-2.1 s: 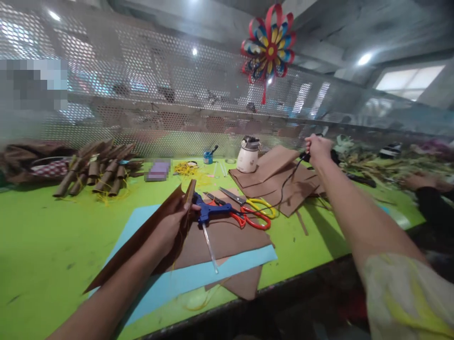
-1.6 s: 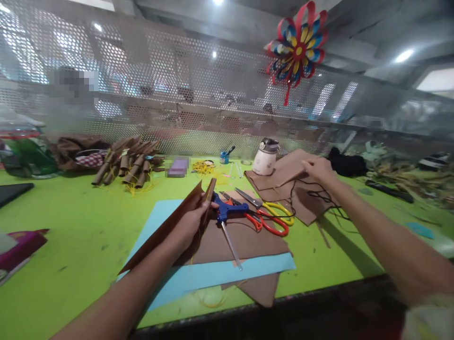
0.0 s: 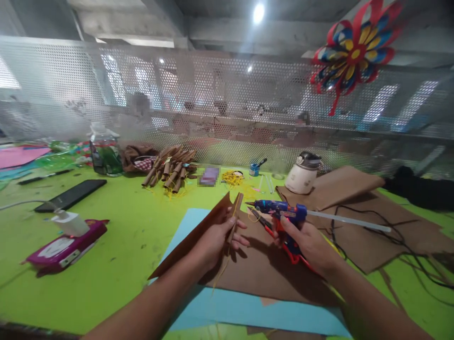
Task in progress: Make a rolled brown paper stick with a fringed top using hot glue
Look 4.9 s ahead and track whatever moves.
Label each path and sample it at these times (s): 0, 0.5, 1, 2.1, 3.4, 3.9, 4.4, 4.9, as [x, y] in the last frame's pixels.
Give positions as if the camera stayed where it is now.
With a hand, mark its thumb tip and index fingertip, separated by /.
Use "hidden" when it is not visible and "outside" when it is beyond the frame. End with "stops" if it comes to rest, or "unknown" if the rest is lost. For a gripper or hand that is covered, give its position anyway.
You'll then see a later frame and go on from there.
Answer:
blue hot glue gun: [282, 211] [287, 208] [287, 208] [288, 207] [291, 205] [288, 207] [285, 210] [282, 214]
left hand: [238, 217]/[242, 223] [244, 218]/[249, 233] [244, 218]/[249, 233] [245, 219]/[246, 225] [245, 220]/[246, 223] stops
right hand: [280, 219]/[275, 232] [282, 218]/[276, 230] [281, 216]/[281, 233] [281, 216]/[283, 233] [286, 212]/[284, 228] [283, 215]/[282, 231] [281, 218]/[281, 235] [277, 222]/[283, 242]

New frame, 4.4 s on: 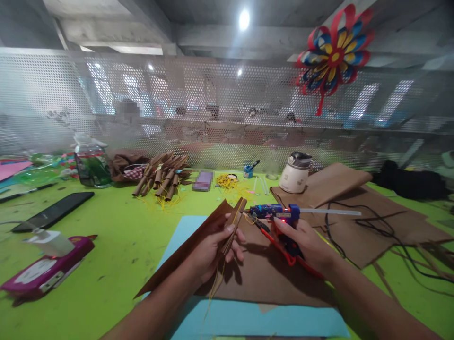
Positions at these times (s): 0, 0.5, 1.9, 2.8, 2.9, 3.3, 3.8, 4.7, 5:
blue hot glue gun: [278, 212] [276, 217] [280, 212] [285, 207] [285, 206] [284, 207] [276, 217] [273, 220] [276, 217]
right hand: [275, 221]/[277, 238] [271, 225]/[279, 245] [275, 220]/[278, 236] [281, 217]/[280, 232] [282, 215]/[281, 230] [280, 216]/[280, 230] [273, 225]/[275, 239] [270, 230]/[278, 248] [272, 226]/[279, 244]

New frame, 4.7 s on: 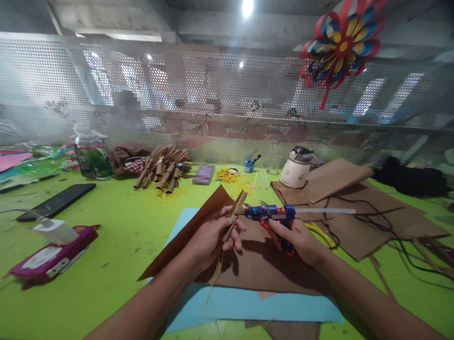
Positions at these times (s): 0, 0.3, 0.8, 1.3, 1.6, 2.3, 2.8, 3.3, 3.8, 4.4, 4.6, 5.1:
blue hot glue gun: [274, 212] [277, 209] [275, 212] [286, 201] [297, 192] [294, 197] [292, 200] [288, 198] [293, 201] stops
rolled brown paper stick with yellow string: [233, 217] [233, 217] [233, 218] [234, 217] [233, 216] [230, 219] [231, 222] [232, 219] [240, 226] [245, 228] [243, 231] [243, 233]
left hand: [236, 220]/[238, 217] [237, 220]/[240, 220] [237, 221]/[241, 222] [239, 221]/[241, 218] [238, 220]/[240, 216] [235, 222]/[237, 212] [237, 224]/[239, 218] [237, 225]/[239, 219] [241, 232]/[252, 220] [250, 228]/[254, 230] stops
right hand: [270, 222]/[277, 240] [272, 219]/[279, 236] [270, 222]/[278, 239] [280, 207]/[285, 225] [291, 196]/[290, 205] unknown

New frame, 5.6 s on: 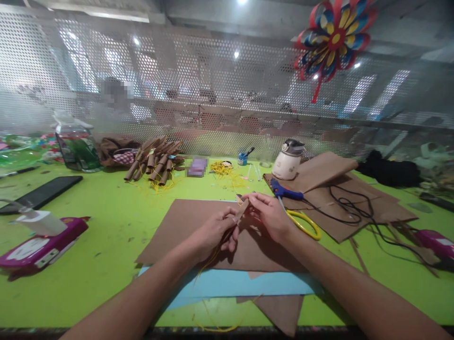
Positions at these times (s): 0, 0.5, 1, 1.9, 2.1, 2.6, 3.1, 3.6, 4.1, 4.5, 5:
rolled brown paper stick with yellow string: [236, 222] [237, 222] [235, 220] [227, 218] [225, 216] [229, 218] [237, 224] [239, 231] [239, 231] [238, 231] [227, 215]
left hand: [241, 217]/[240, 221] [241, 217]/[242, 220] [240, 217]/[239, 219] [232, 208]/[235, 212] [228, 205]/[231, 209] [232, 208]/[237, 210] [242, 218]/[244, 221] [248, 223]/[248, 228] [246, 228]/[247, 230] [241, 225]/[245, 227] [229, 208]/[231, 204]
right hand: [249, 197]/[244, 198] [242, 207]/[244, 193] [251, 194]/[247, 196] [245, 203]/[243, 201] [248, 200]/[251, 209] [248, 201]/[249, 203] [249, 195]/[247, 191] [249, 198]/[247, 194] [252, 194]/[245, 196] [261, 189]/[258, 188] [256, 196]/[252, 194]

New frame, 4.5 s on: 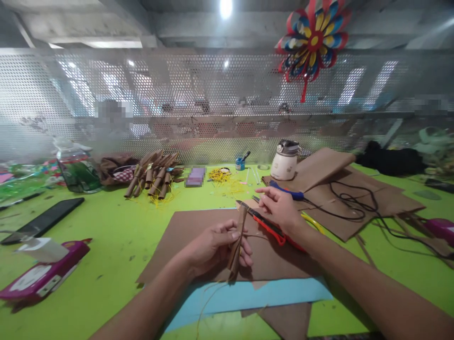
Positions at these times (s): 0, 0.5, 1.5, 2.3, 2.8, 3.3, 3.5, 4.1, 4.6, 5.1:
blue hot glue gun: [282, 191] [282, 191] [279, 191] [287, 187] [260, 207] [259, 206] [259, 206] [259, 206] [259, 207] [259, 210]
rolled brown paper stick with yellow string: [238, 240] [226, 224] [220, 219] [223, 221] [221, 224] [222, 227] stops
left hand: [240, 233]/[244, 235] [227, 217]/[230, 213] [220, 209]/[223, 205] [223, 213]/[227, 209] [222, 213]/[226, 209] [225, 216]/[230, 214] [225, 216]/[229, 216] [227, 218]/[230, 218] [227, 217]/[230, 219] [228, 219]/[233, 218]
right hand: [258, 194]/[256, 193] [253, 203]/[250, 200] [291, 199]/[288, 201] [293, 194]/[289, 185] [268, 218]/[266, 227] [264, 216]/[265, 226] [264, 216]/[265, 226] [265, 217]/[271, 229] [266, 216]/[275, 230] [266, 220]/[273, 233]

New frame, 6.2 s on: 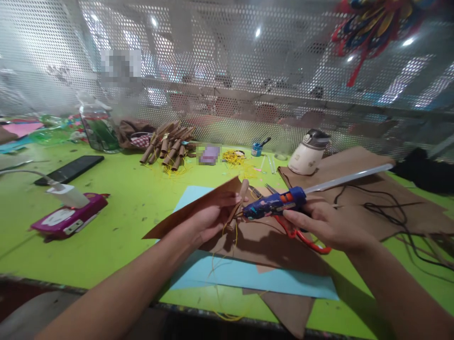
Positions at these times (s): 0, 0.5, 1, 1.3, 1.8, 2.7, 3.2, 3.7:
right hand: [284, 213]/[290, 226] [283, 217]/[289, 231] [285, 214]/[292, 228] [286, 216]/[294, 231] [282, 212]/[288, 230] [294, 206]/[289, 222] [282, 205]/[286, 223] [286, 221]/[280, 220]

